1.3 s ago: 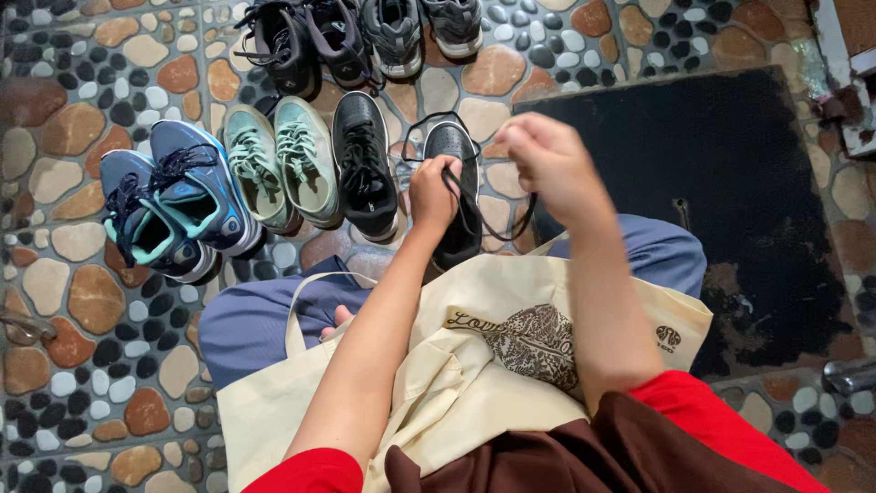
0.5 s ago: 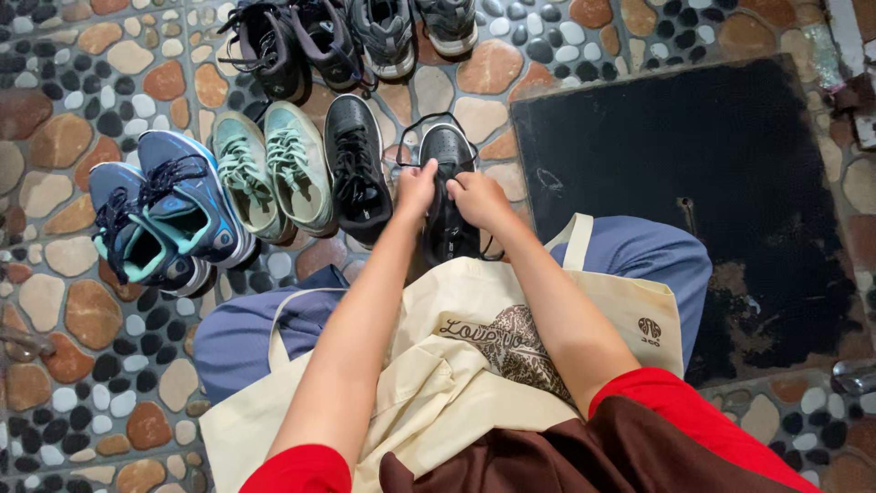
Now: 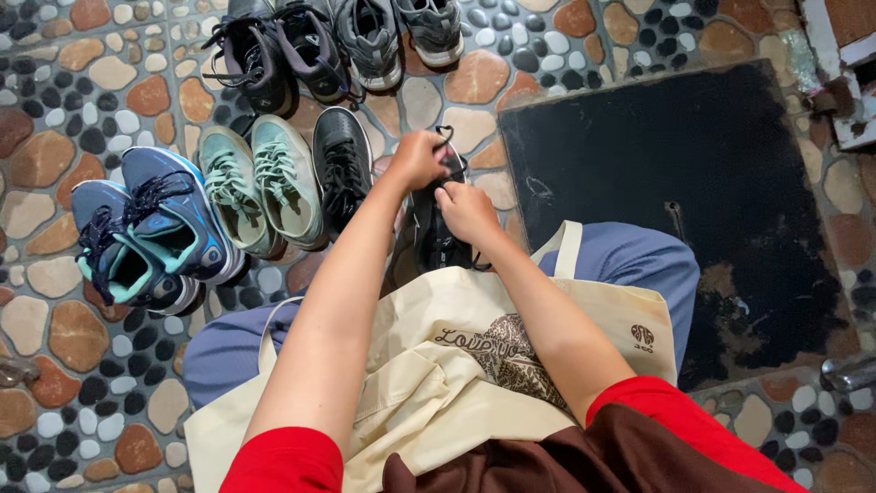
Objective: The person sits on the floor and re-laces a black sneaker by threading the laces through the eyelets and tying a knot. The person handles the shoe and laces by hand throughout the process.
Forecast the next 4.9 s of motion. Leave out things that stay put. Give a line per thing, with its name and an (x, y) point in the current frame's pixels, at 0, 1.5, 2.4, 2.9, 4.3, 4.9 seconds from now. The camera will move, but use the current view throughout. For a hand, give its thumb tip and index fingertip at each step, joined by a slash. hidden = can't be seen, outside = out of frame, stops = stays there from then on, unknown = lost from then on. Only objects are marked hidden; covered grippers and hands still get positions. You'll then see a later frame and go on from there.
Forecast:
black sneaker with white sole: (442, 205) (439, 212) (431, 205) (436, 206) (436, 216) (429, 188)
black shoelace: (446, 164) (429, 212) (415, 228) (421, 228) (480, 177) (467, 184)
left hand: (444, 174)/(441, 157) (434, 182)/(422, 172) (451, 203)/(410, 172) (449, 202)/(416, 175) (425, 229)/(419, 208) (475, 167)/(468, 173)
right hand: (439, 190)/(445, 203) (420, 253)/(443, 258) (414, 271)/(426, 279) (412, 278)/(429, 282) (511, 169)/(517, 188) (448, 33)/(438, 54)

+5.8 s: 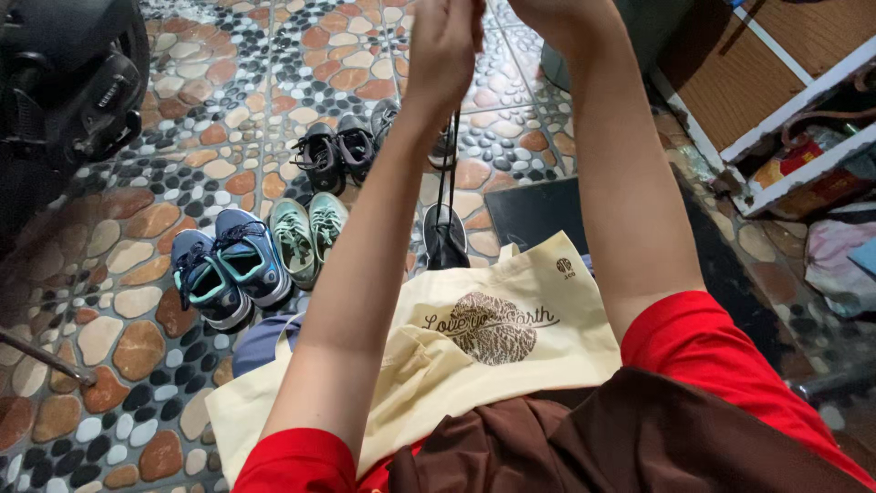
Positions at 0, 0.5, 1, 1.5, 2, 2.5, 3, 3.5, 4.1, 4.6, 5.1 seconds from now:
black sneaker with white sole: (445, 244) (445, 244) (445, 244) (445, 244) (472, 231) (468, 231) (470, 248) stops
black shoelace: (449, 157) (484, 185) (509, 206) (511, 227) (516, 220) (489, 230) (486, 225) (486, 226) (484, 210) (491, 198) (506, 195)
cream printed tote bag: (438, 349) (438, 349) (438, 349) (473, 418) (468, 382) (462, 355) stops

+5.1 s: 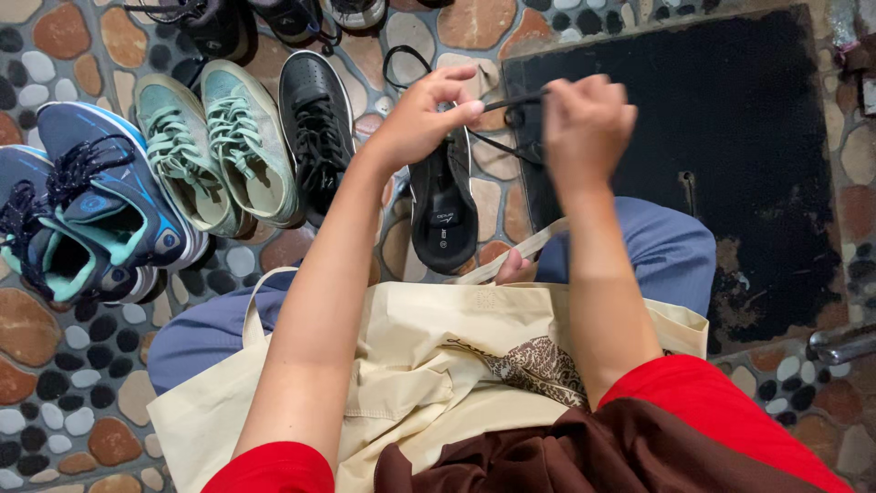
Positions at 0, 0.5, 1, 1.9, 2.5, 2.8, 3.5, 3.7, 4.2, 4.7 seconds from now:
black shoelace: (509, 107) (535, 93) (496, 72) (484, 105) (489, 96) (480, 103) (486, 121) stops
left hand: (477, 112)/(466, 124) (529, 72)/(520, 91) (410, 51)/(423, 59) (481, 115)/(480, 104) (476, 71)/(470, 89) (473, 62)/(469, 77) (436, 165)/(439, 156) (434, 174)/(438, 165) (448, 168)/(444, 158) (450, 169)/(446, 155)
right hand: (553, 93)/(553, 91) (542, 96)/(542, 86) (555, 89)/(558, 88) (493, 107)/(492, 93) (489, 117)/(493, 111) (478, 133)/(477, 128) (471, 143)/(475, 142) stops

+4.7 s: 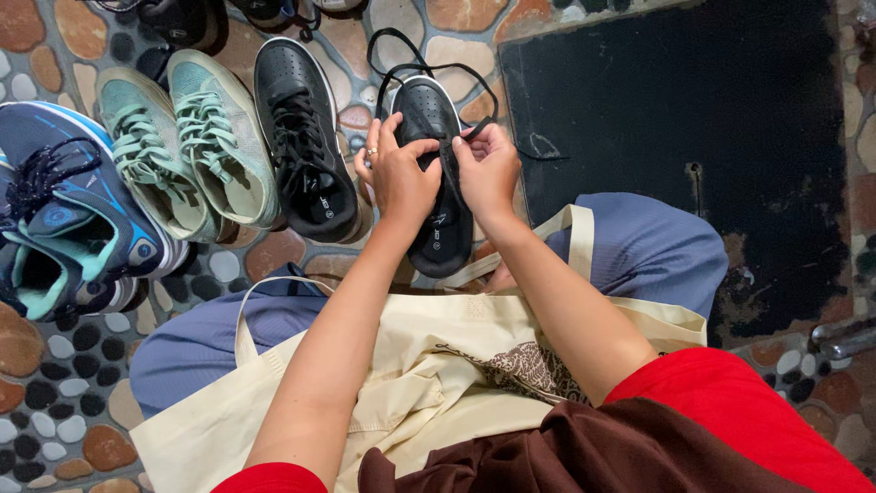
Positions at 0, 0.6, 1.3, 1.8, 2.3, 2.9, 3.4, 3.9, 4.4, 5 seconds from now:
black sneaker with white sole: (438, 175) (437, 177) (432, 185) (432, 185) (430, 184) (427, 181) (427, 178) (429, 178) (432, 176) (416, 175)
black shoelace: (476, 118) (470, 121) (448, 135) (427, 148) (401, 151) (439, 145) (458, 123) (432, 139) (411, 149) (424, 137)
left hand: (442, 163)/(437, 149) (440, 161)/(437, 154) (432, 168)/(424, 167) (392, 160)/(379, 163) (302, 159)/(289, 169) (307, 170)/(294, 168) (415, 155)/(399, 155) (402, 146)/(401, 159) (266, 150)/(261, 159) (377, 141)/(379, 133)
right hand: (457, 138)/(464, 137) (449, 143)/(457, 145) (430, 167)/(448, 151) (442, 158)/(452, 150) (440, 157)/(448, 152) (509, 66)/(505, 65) (545, 67)/(550, 57) (442, 163)/(462, 119) (449, 157)/(466, 120) (464, 127)/(471, 112)

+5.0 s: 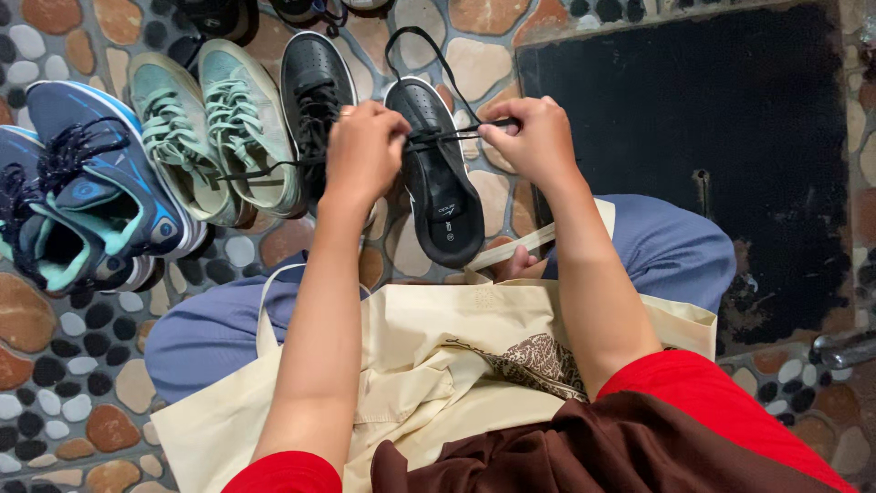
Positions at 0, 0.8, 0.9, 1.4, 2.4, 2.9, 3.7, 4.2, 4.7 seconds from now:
black shoelace: (445, 136) (460, 121) (460, 121) (458, 120) (440, 137) (438, 134) (445, 127) stops
left hand: (399, 138)/(402, 130) (446, 133)/(430, 117) (436, 145)/(421, 133) (436, 150)/(431, 143) (392, 120)/(397, 120) (390, 155)/(371, 134) (434, 139)/(423, 128) (437, 145)/(429, 138) (440, 142)/(435, 138)
right hand: (485, 128)/(492, 114) (487, 101)/(489, 91) (489, 100)/(491, 90) (500, 103)/(496, 93) (459, 153)/(473, 145) (456, 137)/(460, 143) (459, 131)/(463, 126) (456, 133)/(464, 126) (454, 132)/(468, 133)

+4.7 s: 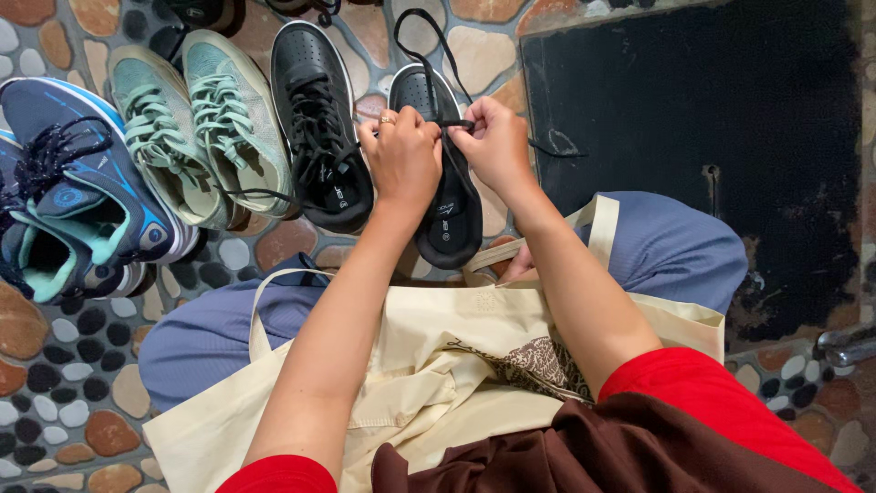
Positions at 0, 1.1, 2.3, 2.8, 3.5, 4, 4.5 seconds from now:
black shoelace: (449, 125) (439, 136) (446, 136) (457, 139) (448, 129) (471, 108) (451, 124)
left hand: (440, 138)/(435, 133) (416, 142)/(419, 148) (418, 139)/(422, 131) (449, 145)/(441, 148) (430, 135)/(428, 145) (423, 130)/(424, 144) (434, 135)/(433, 146)
right hand: (454, 127)/(468, 128) (447, 161)/(457, 147) (467, 157)/(471, 145) (474, 153)/(476, 146) (462, 119)/(456, 132) (538, 74)/(530, 85) (468, 99)/(468, 107)

